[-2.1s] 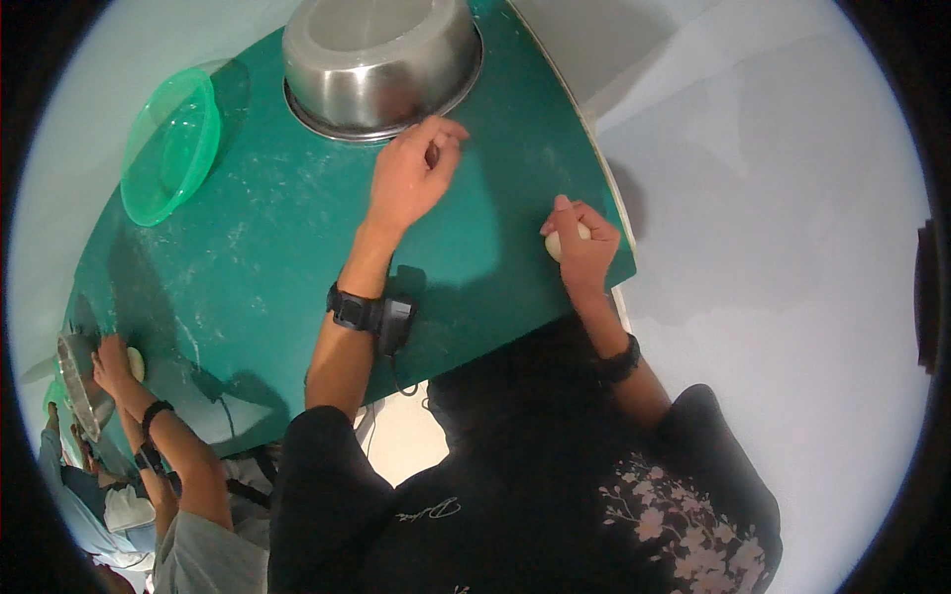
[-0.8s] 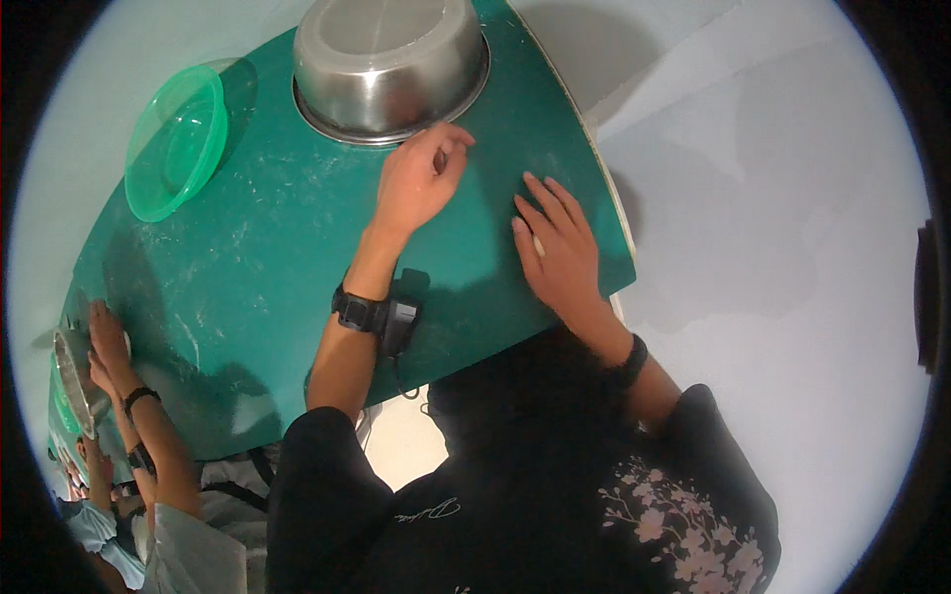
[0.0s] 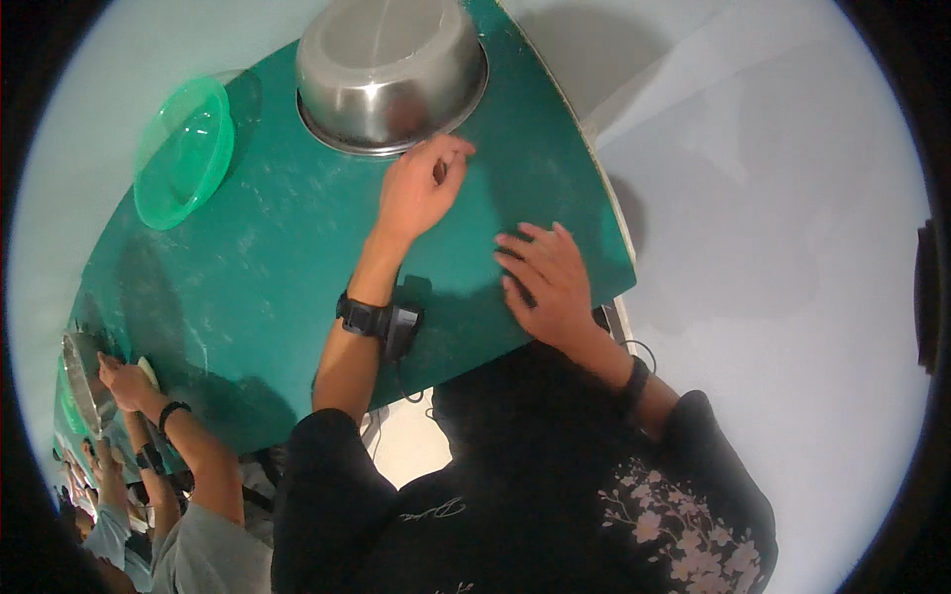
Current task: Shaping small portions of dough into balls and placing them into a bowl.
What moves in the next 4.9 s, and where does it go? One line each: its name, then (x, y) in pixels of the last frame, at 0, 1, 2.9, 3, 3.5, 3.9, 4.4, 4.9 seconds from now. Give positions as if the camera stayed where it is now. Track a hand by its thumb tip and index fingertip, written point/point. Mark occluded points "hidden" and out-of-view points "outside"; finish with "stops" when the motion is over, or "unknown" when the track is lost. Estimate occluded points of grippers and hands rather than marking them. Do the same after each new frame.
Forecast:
small pale dough ball: hidden (536, 234) (543, 246) (541, 244) (501, 260) (488, 279) (470, 278) (452, 277)
left hand: (461, 159)/(466, 152) (674, 460)/(671, 455) (478, 193)/(485, 189) (476, 197)/(483, 193) (521, 267)/(510, 204) (500, 271)/(491, 242) (507, 267)/(504, 230) (456, 275)/(444, 242)
right hand: (516, 271)/(509, 246) (513, 225)/(506, 207) (516, 250)/(524, 216) (515, 248)/(524, 214) (511, 185)/(503, 166) (512, 88)/(494, 80) (491, 96)/(473, 91) (487, 99)/(468, 92)

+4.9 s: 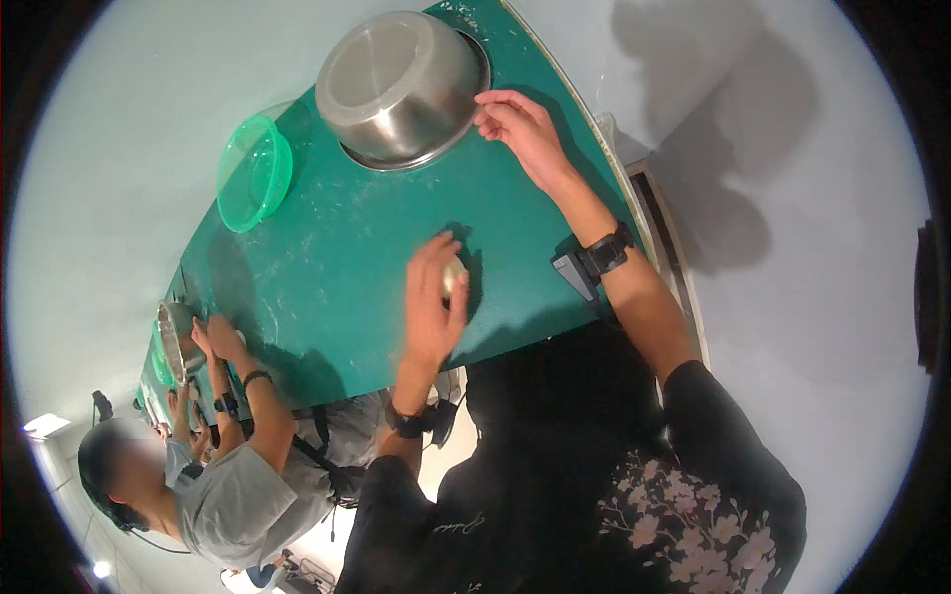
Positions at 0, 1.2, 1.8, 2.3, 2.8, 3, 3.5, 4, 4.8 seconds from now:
small pale dough ball: (452, 278) (502, 286) (505, 284) (507, 282) (480, 283) (480, 283) (480, 283) (480, 283) (488, 287)
left hand: (464, 275)/(454, 244) (527, 279)/(521, 261) (524, 274)/(524, 264) (528, 273)/(527, 258) (481, 400)/(486, 398) (454, 389)/(457, 380) (209, 334)/(202, 324) (421, 391)/(421, 384) (502, 308)/(497, 258)
right hand: (489, 104)/(474, 99) (488, 106)/(475, 102) (472, 115)/(461, 113) (477, 113)/(466, 112) (480, 121)/(469, 117) (468, 126)/(458, 122) (475, 149)/(467, 143) (433, 142)/(422, 140) (476, 132)/(466, 129)

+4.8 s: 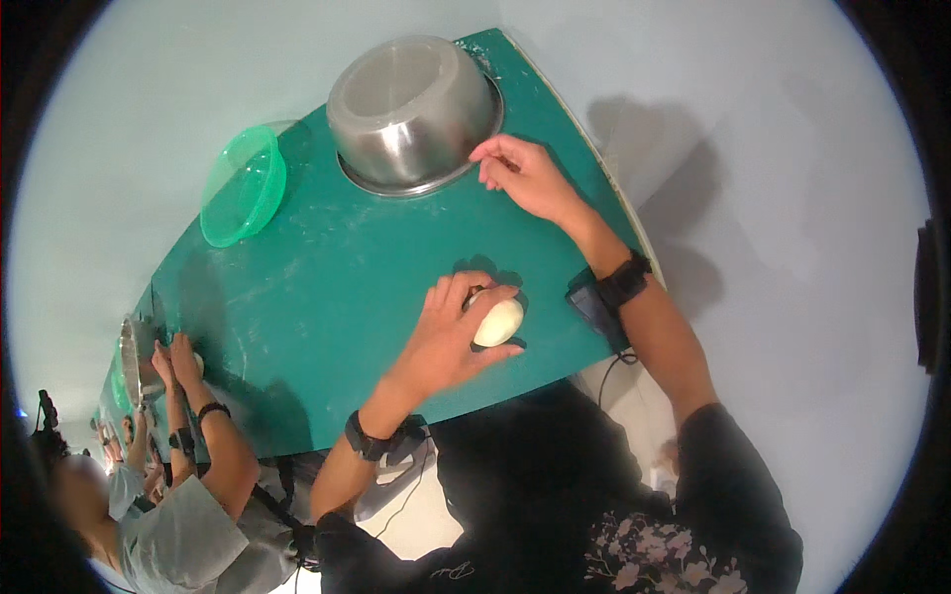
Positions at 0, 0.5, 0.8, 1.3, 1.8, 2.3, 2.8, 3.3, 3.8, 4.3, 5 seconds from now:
small pale dough ball: (496, 319) (450, 303) (440, 320) (439, 333) (446, 287) (489, 301) (463, 289) (442, 260) (441, 262) (432, 248) (451, 269)
large stainless steel bowl: (415, 116) (415, 116) (415, 116) (415, 116) (415, 116) (415, 116) (415, 116) (412, 112) (444, 77) (447, 80) (419, 115)
left hand: (506, 347)/(504, 290) (475, 311)/(467, 273) (466, 320)/(459, 288) (466, 352)/(459, 311) (468, 306)/(473, 271) (525, 317)/(529, 270) (489, 289)/(489, 274) (480, 277)/(475, 252) (476, 267)/(471, 246) (466, 253)/(459, 222) (488, 288)/(481, 250)

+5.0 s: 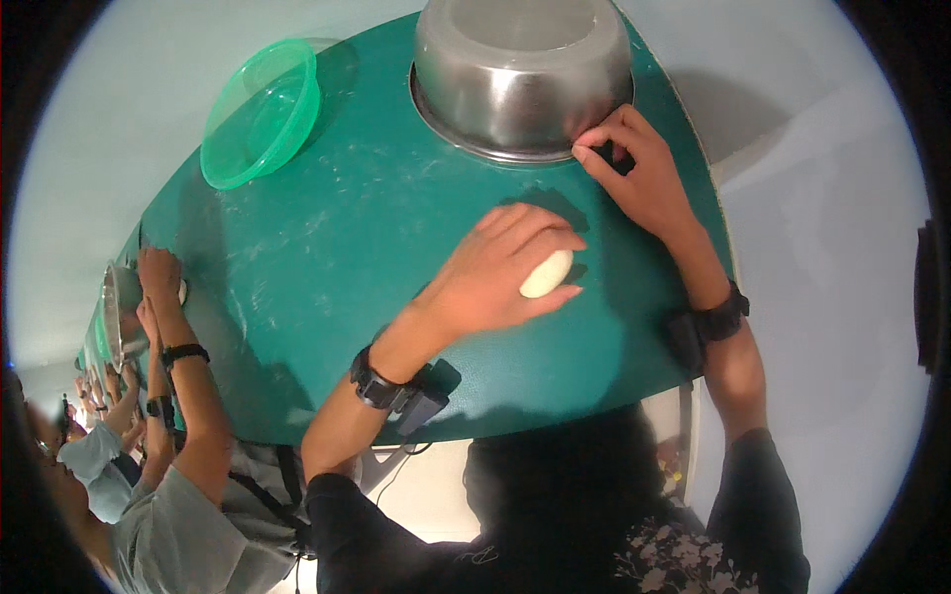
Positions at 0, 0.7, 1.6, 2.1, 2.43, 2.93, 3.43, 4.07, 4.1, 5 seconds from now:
small pale dough ball: (544, 272) (539, 269) (524, 261) (520, 264) (536, 275) (535, 258) (592, 279) hidden hidden hidden
left hand: (571, 295)/(578, 252) (554, 318)/(570, 233) (517, 298)/(545, 209) (523, 304)/(555, 213) (527, 302)/(565, 224) (536, 292)/(542, 214) (576, 311)/(583, 230) (537, 237)/(534, 216) stops
right hand: (579, 155)/(588, 146) (594, 142)/(592, 135) (592, 141)/(591, 137) (591, 141)/(591, 137) (593, 141)/(592, 135) (599, 138)/(595, 133) (562, 275)/(562, 237) (570, 334)/(566, 315) (571, 324)/(567, 305) (562, 376)/(544, 309)

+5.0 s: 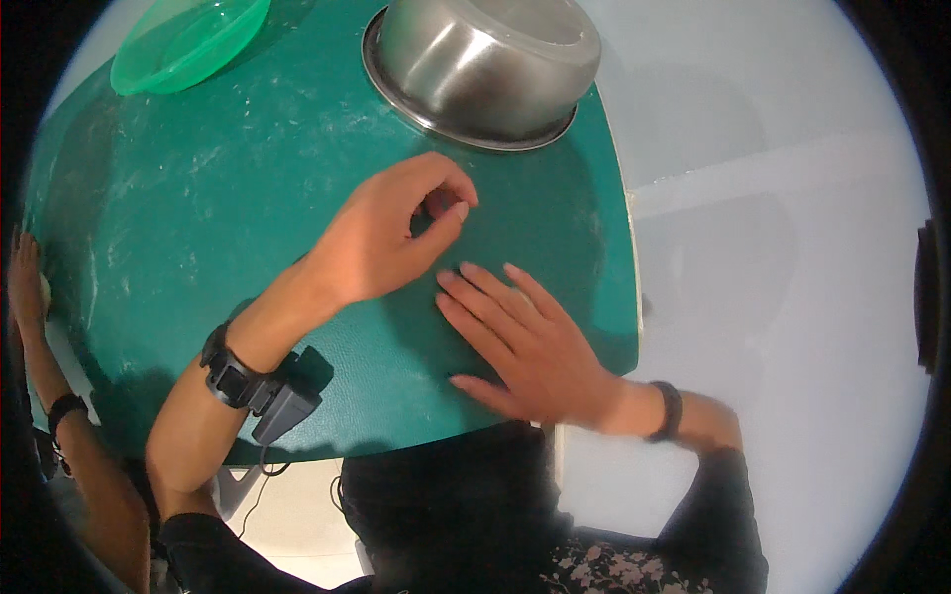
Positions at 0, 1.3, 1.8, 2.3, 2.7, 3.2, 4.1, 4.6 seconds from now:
small pale dough ball: hidden (559, 275) (592, 301) (595, 289) (590, 236) (575, 251) (566, 290) (572, 239)
right hand: (463, 377)/(450, 298) (557, 273)/(541, 232) (594, 316)/(588, 274) (577, 292)/(597, 230) (565, 159)/(590, 126) (556, 194)/(588, 154) (532, 292)/(570, 223) (556, 207)/(579, 165)

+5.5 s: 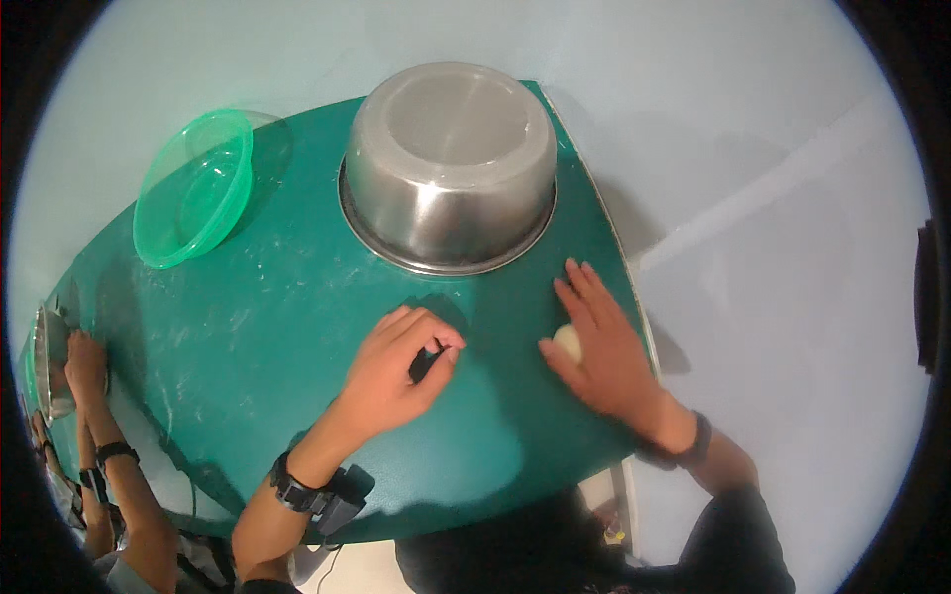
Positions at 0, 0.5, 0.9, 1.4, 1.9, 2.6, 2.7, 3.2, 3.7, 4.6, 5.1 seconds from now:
small pale dough ball: (571, 346) (576, 392) (580, 397) (604, 403) (612, 390) (563, 408) (575, 409) (572, 404) (576, 403) (604, 412) (591, 418)
left hand: (449, 355)/(454, 345) (444, 360)/(452, 347) (446, 359)/(451, 349) (450, 355)/(454, 347) (451, 345)/(452, 340) (449, 347)/(452, 339) (446, 351)/(451, 345) (92, 354)/(80, 336) (92, 330)/(87, 328) (110, 341)/(104, 328) (71, 330)/(69, 315)
right hand: (545, 344)/(563, 285) (558, 419)/(564, 360) (566, 417)/(567, 372) (585, 415)/(594, 380) (577, 392)/(600, 363) (535, 409)/(545, 396) (547, 410)/(558, 398) (550, 395)/(558, 393) (558, 393)/(561, 390) (597, 400)/(586, 386) (568, 417)/(566, 367)

